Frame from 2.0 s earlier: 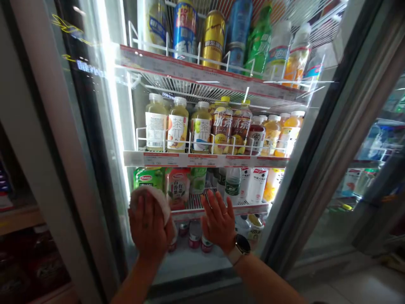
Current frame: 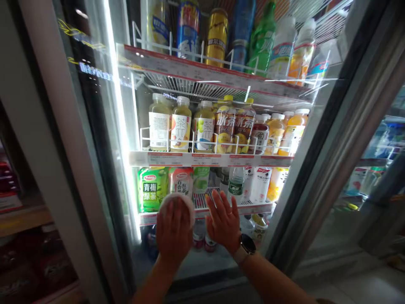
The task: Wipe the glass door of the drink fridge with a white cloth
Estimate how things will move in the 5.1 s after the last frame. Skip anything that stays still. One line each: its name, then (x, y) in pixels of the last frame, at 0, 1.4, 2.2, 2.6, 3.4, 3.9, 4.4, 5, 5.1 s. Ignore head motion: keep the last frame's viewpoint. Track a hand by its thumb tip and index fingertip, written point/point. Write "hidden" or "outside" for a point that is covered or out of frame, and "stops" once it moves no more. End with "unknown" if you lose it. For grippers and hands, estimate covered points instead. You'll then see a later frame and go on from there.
white cloth: (177, 210) (197, 220) (184, 211) (190, 214) (198, 218) (143, 204) (167, 207) (159, 209) (136, 207)
left hand: (187, 223)/(189, 208) (201, 235)/(209, 218) (192, 222)/(194, 209) (190, 226)/(197, 210) (204, 231)/(207, 214) (159, 212)/(146, 199) (183, 215)/(178, 204) (167, 220)/(166, 204) (154, 215)/(143, 200)

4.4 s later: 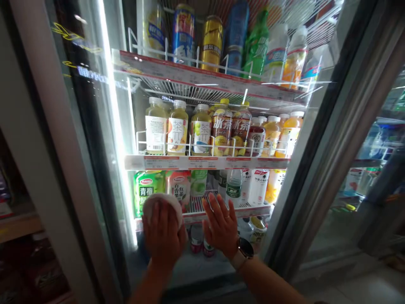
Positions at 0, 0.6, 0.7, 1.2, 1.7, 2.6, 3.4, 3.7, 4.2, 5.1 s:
white cloth: (163, 212) (155, 214) (132, 213) (193, 220) (158, 217) (196, 220) (156, 213) (194, 219) (142, 217) (193, 215)
left hand: (180, 220)/(174, 209) (164, 225)/(162, 209) (150, 220)/(138, 206) (199, 234)/(201, 219) (167, 226)/(165, 212) (201, 235)/(208, 219) (171, 223)/(166, 210) (201, 235)/(207, 218) (153, 225)/(153, 213) (195, 229)/(203, 214)

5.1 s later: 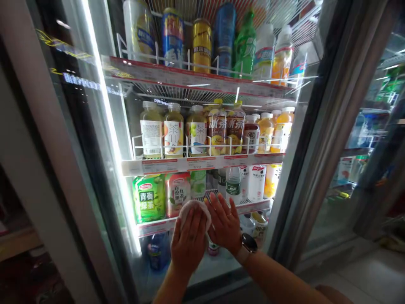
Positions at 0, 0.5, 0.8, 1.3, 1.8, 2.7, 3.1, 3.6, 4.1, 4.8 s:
white cloth: (195, 216) (131, 222) (195, 218) (160, 220) (156, 218) (127, 224) (182, 216) (171, 218) (154, 222) (158, 221)
left hand: (198, 229)/(205, 214) (151, 226)/(138, 214) (202, 230)/(206, 216) (170, 229)/(170, 214) (172, 225)/(166, 213) (146, 229)/(134, 215) (195, 227)/(195, 213) (179, 229)/(183, 211) (169, 229)/(164, 214) (167, 230)/(169, 214)

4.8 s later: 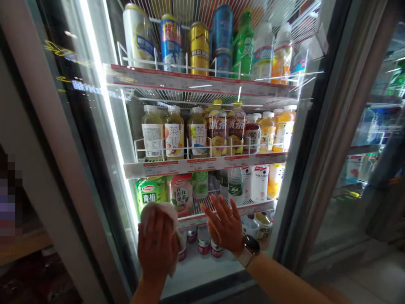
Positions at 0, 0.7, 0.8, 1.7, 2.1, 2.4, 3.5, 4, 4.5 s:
white cloth: (161, 222) (195, 216) (194, 216) (149, 218) (197, 216) (169, 219) (178, 219) (149, 227) (226, 194)
left hand: (170, 231)/(171, 215) (205, 228)/(206, 215) (205, 229)/(206, 215) (165, 223)/(156, 211) (205, 230)/(208, 215) (177, 230)/(178, 215) (186, 230)/(189, 216) (168, 230)/(161, 218) (243, 231)/(224, 195)
right hand: (210, 220)/(203, 206) (210, 221)/(201, 205) (210, 221)/(201, 205) (209, 221)/(200, 206) (210, 221)/(202, 206) (212, 220)/(203, 205) (211, 221)/(205, 205) (211, 221)/(204, 205) (231, 225)/(230, 202)

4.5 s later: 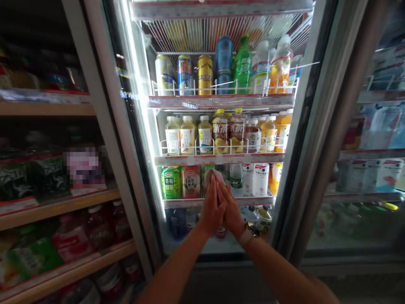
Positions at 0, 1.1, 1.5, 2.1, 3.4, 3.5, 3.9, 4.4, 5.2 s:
white cloth: (215, 180) (205, 215) (226, 157) (208, 206) (222, 169) (225, 167) (209, 207) (221, 176) (210, 205)
left hand: (223, 204)/(212, 180) (200, 187)/(196, 172) (201, 187)/(196, 172) (201, 189)/(197, 172) (201, 188)/(196, 173) (200, 188)/(196, 173) (201, 189)/(196, 173) (201, 188)/(197, 173) (201, 198)/(197, 184)
right hand: (218, 202)/(216, 185) (217, 219)/(201, 216) (224, 159)/(220, 141) (216, 213)/(201, 208) (223, 173)/(212, 161) (223, 167)/(217, 152) (214, 215)/(201, 207) (220, 179)/(214, 164) (216, 214)/(204, 207)

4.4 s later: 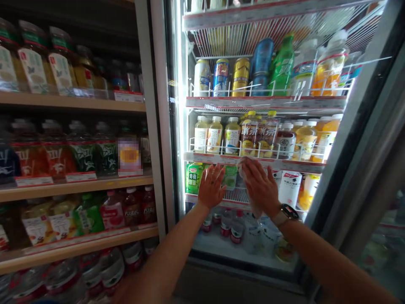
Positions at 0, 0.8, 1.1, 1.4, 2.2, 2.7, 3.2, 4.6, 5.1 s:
white cloth: (249, 177) (232, 205) (249, 179) (230, 211) (243, 196) (233, 216) (243, 198) (240, 198) (247, 187)
left hand: (225, 186)/(223, 170) (223, 196)/(221, 181) stops
right hand: (246, 180)/(243, 164) (237, 214)/(226, 205) (245, 183)/(245, 168) (234, 219)/(224, 207) (239, 200)/(239, 186) (237, 226)/(227, 214) (245, 204)/(239, 191) (243, 205)/(234, 192) (247, 194)/(242, 179)

